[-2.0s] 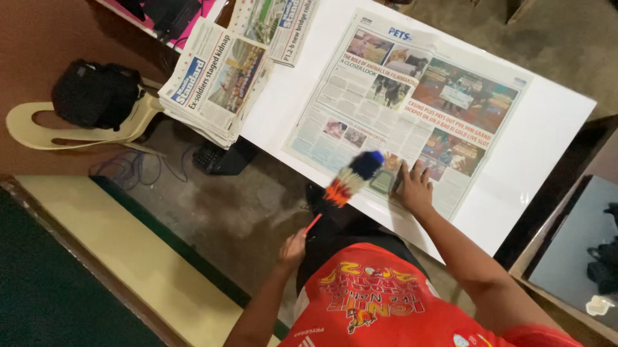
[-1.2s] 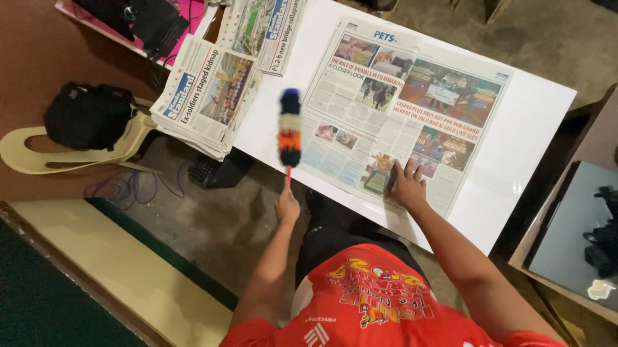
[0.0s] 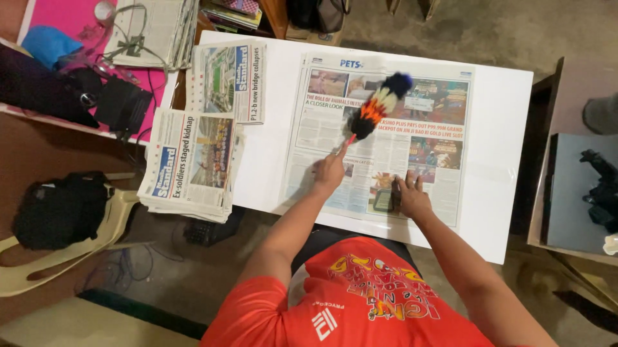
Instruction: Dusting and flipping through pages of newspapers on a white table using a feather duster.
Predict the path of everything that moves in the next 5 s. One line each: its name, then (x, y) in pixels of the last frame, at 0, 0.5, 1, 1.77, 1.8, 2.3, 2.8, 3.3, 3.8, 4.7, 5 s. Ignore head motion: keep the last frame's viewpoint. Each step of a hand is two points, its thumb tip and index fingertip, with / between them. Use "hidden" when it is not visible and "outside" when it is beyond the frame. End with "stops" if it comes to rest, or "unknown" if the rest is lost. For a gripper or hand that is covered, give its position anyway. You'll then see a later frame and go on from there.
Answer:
multicolored feather duster: (373, 114) (365, 99) (341, 97) (316, 141) (313, 143) (332, 177) (335, 208) (304, 190) (401, 163) (423, 213) (437, 192)
left hand: (337, 165)/(341, 141) (329, 150)/(336, 130) (321, 159)/(323, 151) (319, 198)/(315, 182) (317, 199)/(312, 182) (327, 242)/(325, 222) (306, 267)/(303, 248) (307, 246)/(302, 230) (378, 226)/(383, 208) (366, 224)/(384, 207) (369, 229)/(383, 207)
right hand: (398, 207)/(398, 177) (402, 201)/(398, 174) (396, 204)/(397, 174) (394, 203)/(394, 173) (394, 203)/(394, 173) (395, 200)/(395, 173) (396, 206)/(396, 173) (394, 204)/(397, 179) (386, 202)/(382, 198) (428, 249)/(425, 254) (431, 231)/(428, 234)

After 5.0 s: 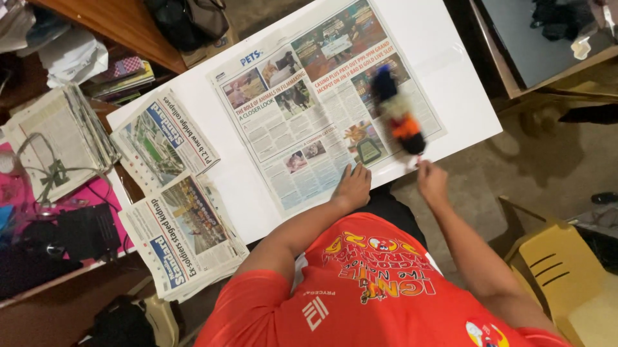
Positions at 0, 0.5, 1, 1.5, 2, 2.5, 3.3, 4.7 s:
multicolored feather duster: (403, 123) (434, 111) (382, 124) (367, 102) (347, 71) (349, 6) (336, 101) (404, 117)
left hand: (367, 196)/(366, 170) (364, 197)/(362, 173) (365, 199)/(363, 179) (378, 187)/(367, 179) (392, 181)/(369, 171) (395, 174)/(374, 172) (391, 174)/(372, 171) (382, 182)/(369, 178)
right hand: (421, 161)/(420, 164) (440, 149)/(438, 153) (414, 149)/(413, 147) (407, 117)/(400, 118) (380, 87)/(381, 89) (379, 38)/(376, 48) (372, 105)/(371, 116) (440, 137)/(438, 139)

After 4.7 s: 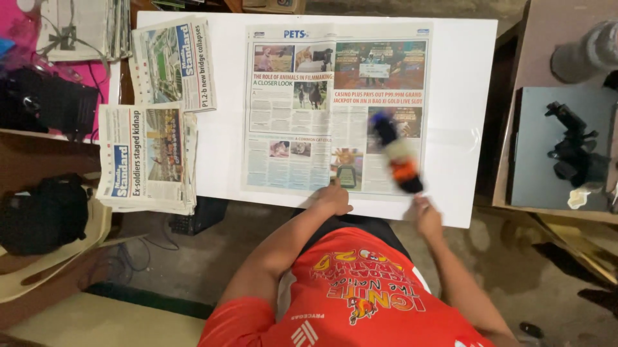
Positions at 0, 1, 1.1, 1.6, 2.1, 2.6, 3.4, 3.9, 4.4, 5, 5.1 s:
multicolored feather duster: (401, 164) (407, 179) (427, 179) (431, 160) (452, 99) (444, 120) (442, 121) (444, 123) (444, 120) stops
left hand: (350, 210)/(342, 200) (329, 203)/(334, 187) (329, 203)/(333, 187) (334, 202)/(334, 187) (353, 192)/(353, 184) (397, 199)/(404, 185) (404, 181)/(406, 170) (404, 176)/(399, 174) (363, 150)/(362, 151) (257, 174)/(257, 175) (252, 177)/(253, 178)
right hand: (420, 198)/(418, 198) (399, 217)/(397, 219) (413, 212)/(410, 219) (423, 195)/(421, 199) (454, 138)/(451, 142) (439, 158)/(430, 164) (434, 162)/(430, 164) (424, 161)/(427, 166) stops

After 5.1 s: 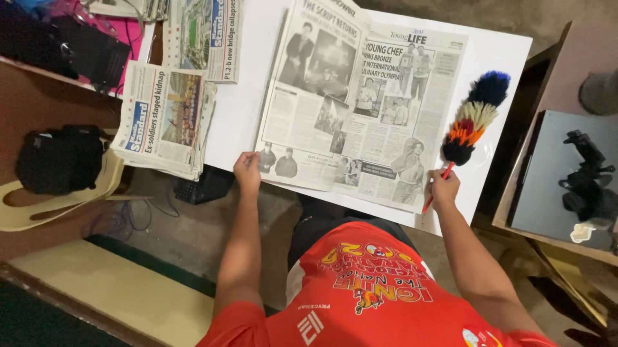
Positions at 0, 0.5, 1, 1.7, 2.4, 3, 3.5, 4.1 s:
multicolored feather duster: (466, 129) (470, 131) (347, 158) (392, 99) (398, 114) stops
open newspaper: (354, 106) (330, 112) stops
left hand: (257, 153)/(258, 155) (254, 153)/(245, 148) (297, 159)/(285, 133) (287, 161)/(256, 145) (279, 156)/(255, 148) (278, 157)/(265, 148) (280, 154)/(259, 136) (269, 142)/(261, 139)
right hand: (431, 171)/(436, 173) (437, 169)/(439, 173) (377, 183)/(377, 177) (398, 143)/(393, 148) (399, 153)/(394, 158) stops

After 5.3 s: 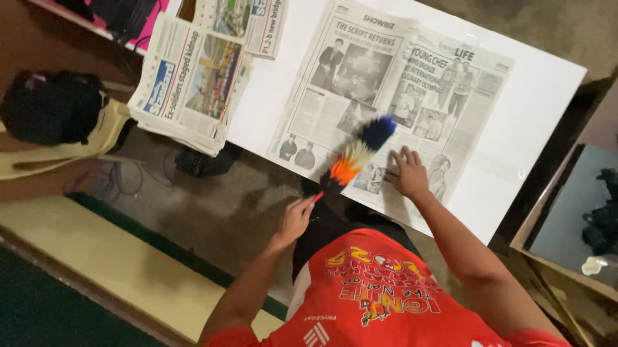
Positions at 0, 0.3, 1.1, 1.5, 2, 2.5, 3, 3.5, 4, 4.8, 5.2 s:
multicolored feather duster: (348, 166) (323, 170) (334, 118) (345, 100) (364, 71) (388, 65) (364, 54) (312, 64) (423, 127) (467, 113) (451, 110)
left hand: (312, 203)/(314, 195) (302, 216)/(303, 210) (313, 167)/(314, 160) (318, 146)/(321, 140) (329, 111)/(331, 107) (351, 96)/(352, 95) (333, 104)/(336, 101) (304, 110)/(305, 106) (376, 171)/(385, 158) (362, 165)/(358, 132) (396, 154)/(395, 124)
right hand: (387, 174)/(391, 150) (390, 178)/(391, 147) (376, 182)/(374, 153) (378, 184)/(373, 157) (379, 183)/(374, 157) (383, 183)/(376, 155) (377, 185)/(375, 155) (380, 182)/(373, 158) (381, 170)/(382, 160) (455, 171)/(461, 161) (442, 163)/(444, 154)

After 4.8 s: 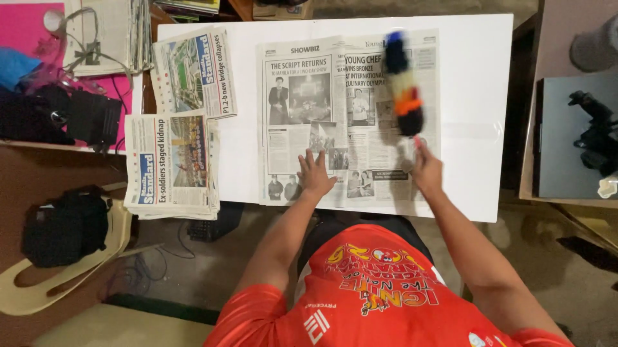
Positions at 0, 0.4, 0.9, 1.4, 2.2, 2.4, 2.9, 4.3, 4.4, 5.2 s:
multicolored feather duster: (407, 98) (391, 101) (368, 132) (375, 87) (438, 107) (432, 112) (421, 154) (398, 152) (434, 134) (481, 116)
left hand: (336, 179)/(321, 151) (363, 157)/(351, 131) (361, 150)/(354, 128) (350, 143)/(340, 115) (347, 154)/(337, 122) (347, 154)/(336, 124) (346, 153)/(335, 122) (340, 148)/(327, 117) (340, 149)/(329, 118) (429, 191)/(424, 173)
right hand: (419, 153)/(421, 141) (404, 150)/(403, 141) (392, 171)/(391, 162) (398, 128)/(397, 115) (431, 159)/(437, 141) (425, 170)/(428, 151) (419, 209)/(422, 194) (434, 194)/(429, 176) (448, 183)/(445, 165) (471, 165)/(464, 166)

